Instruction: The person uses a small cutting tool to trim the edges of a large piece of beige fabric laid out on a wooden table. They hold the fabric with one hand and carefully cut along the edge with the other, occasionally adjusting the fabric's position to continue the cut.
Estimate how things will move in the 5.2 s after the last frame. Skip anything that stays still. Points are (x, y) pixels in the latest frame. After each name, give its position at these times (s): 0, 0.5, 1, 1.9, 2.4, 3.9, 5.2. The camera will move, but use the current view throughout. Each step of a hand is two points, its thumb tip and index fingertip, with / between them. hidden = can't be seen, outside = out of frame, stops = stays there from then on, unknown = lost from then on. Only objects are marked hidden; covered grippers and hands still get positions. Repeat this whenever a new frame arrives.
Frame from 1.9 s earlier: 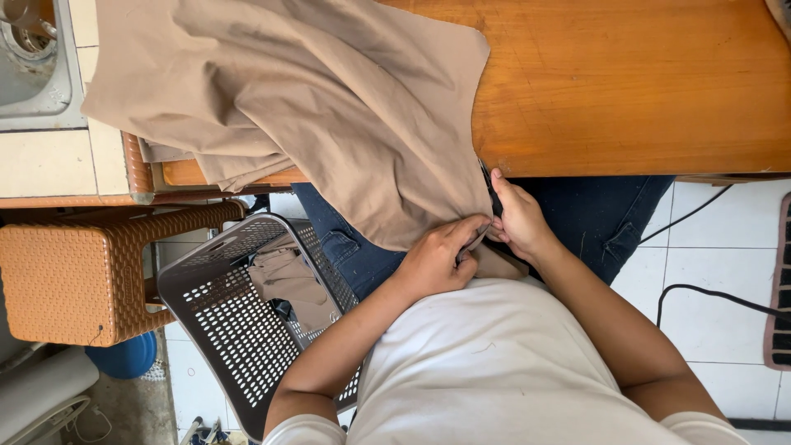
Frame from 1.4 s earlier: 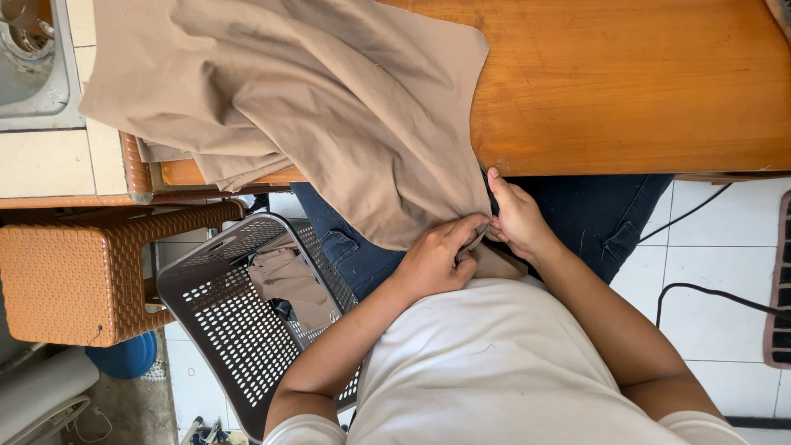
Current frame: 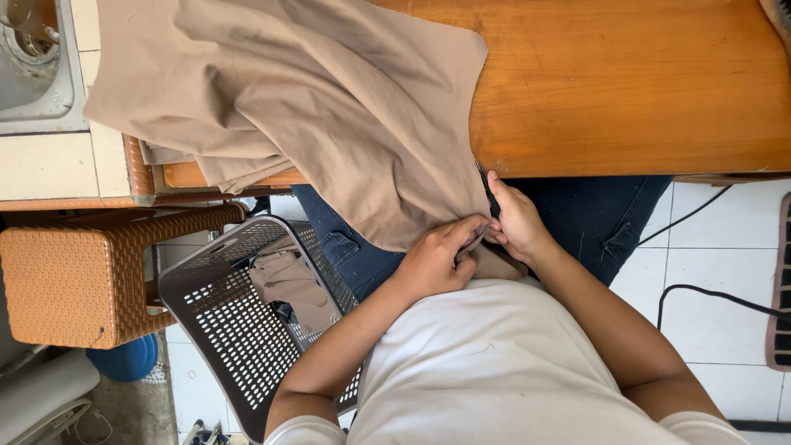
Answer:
large beige fabric piece: (325, 108) (326, 108) (333, 112) (323, 130) (323, 116) (333, 118) (334, 119)
small black thread snips: (492, 198) (492, 199) (536, 174) (533, 186) (498, 217) (493, 208) (495, 210)
left hand: (470, 254)/(487, 219) (472, 254)/(494, 220) (463, 263)/(489, 245) (462, 281)/(489, 264) (472, 260)/(459, 214) (468, 248)/(482, 200) (468, 249)/(484, 201)
right hand: (492, 169)/(486, 205) (491, 171)/(483, 206) (504, 172)/(502, 170) (509, 182)/(498, 193) (498, 196)/(481, 220) (497, 186)/(490, 221) (498, 183)/(491, 220)

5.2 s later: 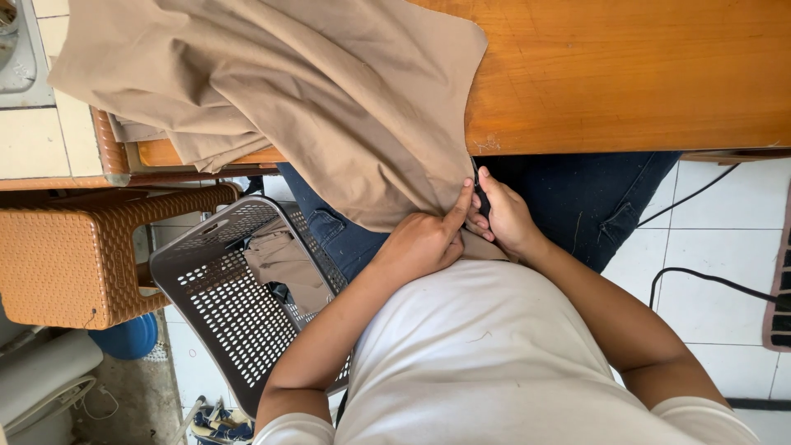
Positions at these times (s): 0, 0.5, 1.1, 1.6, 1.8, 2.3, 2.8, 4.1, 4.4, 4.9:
large beige fabric piece: (307, 95) (306, 95) (307, 95) (307, 95) (306, 94) (306, 94) (306, 94) (287, 83) (294, 74) (330, 64)
small black thread snips: (481, 193) (479, 192) (479, 191) (478, 192) (479, 190) (479, 187) (477, 190) (498, 175) (495, 176) (572, 86)
left hand: (452, 235)/(469, 184) (452, 236)/(469, 184) (452, 236)/(470, 186) (452, 238)/(470, 186) (452, 238)/(469, 186) (452, 237)/(470, 186) (451, 235)/(469, 185) (463, 270)/(478, 242) (455, 101)/(457, 57) outside
right hand: (484, 164)/(476, 204) (482, 167)/(474, 205) (481, 163)/(476, 202) (480, 162)/(474, 201) (482, 161)/(476, 201) (481, 160)/(478, 200) (478, 160)/(474, 200) (460, 184)/(486, 190) (457, 186)/(483, 192) (535, 85)/(561, 95)

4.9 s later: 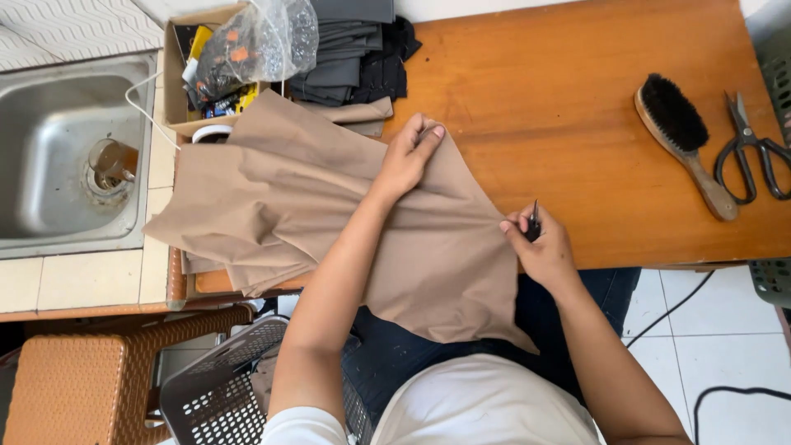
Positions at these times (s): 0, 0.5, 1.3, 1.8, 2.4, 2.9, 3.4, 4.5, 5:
large beige fabric piece: (361, 216) (367, 184) (369, 180) (372, 180) (375, 177) (374, 182) stops
small black thread snips: (533, 225) (539, 134) (542, 136) (529, 137) (498, 137) stops
left hand: (437, 130)/(437, 135) (419, 95)/(420, 101) (453, 110)/(463, 115) (484, 137)/(464, 130) (491, 140)/(471, 136) (485, 145)/(466, 141) (488, 146)/(467, 143) (491, 143)/(469, 142) (485, 149)/(464, 147)
right hand: (507, 225)/(526, 231) (517, 132)/(531, 140) (502, 142)/(529, 148) (496, 146)/(519, 149) (509, 120)/(518, 151) stops

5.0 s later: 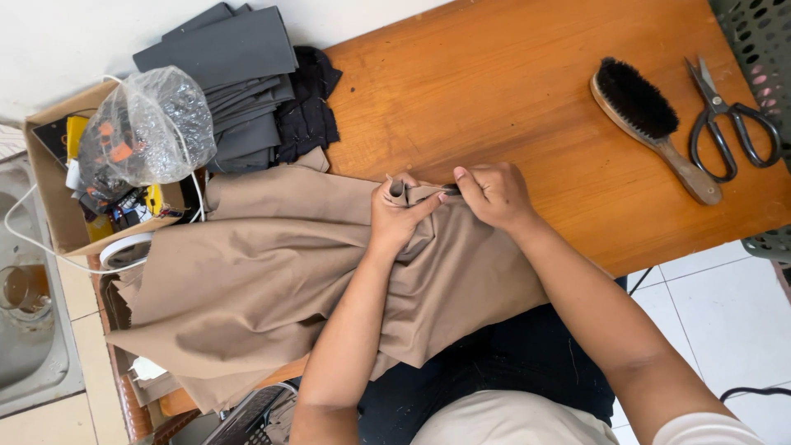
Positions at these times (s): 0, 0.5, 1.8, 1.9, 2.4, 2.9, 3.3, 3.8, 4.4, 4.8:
small black thread snips: (451, 189) (455, 188) (455, 185) (453, 186) (453, 188) (453, 188) (453, 192) (454, 192) (459, 185) (488, 173)
left hand: (440, 198)/(417, 202) (451, 198)/(423, 202) (450, 194)/(424, 203) (451, 194)/(423, 204) (446, 198)/(420, 205) (453, 194)/(428, 201) (453, 196)/(428, 207) (452, 198)/(427, 208) (451, 198)/(425, 202) (391, 170)/(391, 175)
right hand: (460, 168)/(482, 199) (462, 168)/(483, 198) (462, 166)/(485, 198) (461, 168)/(484, 198) (462, 167)/(485, 199) (460, 168)/(484, 198) (462, 169)/(487, 199) (462, 170)/(488, 201) (469, 162)/(489, 197) (500, 151)/(512, 192)

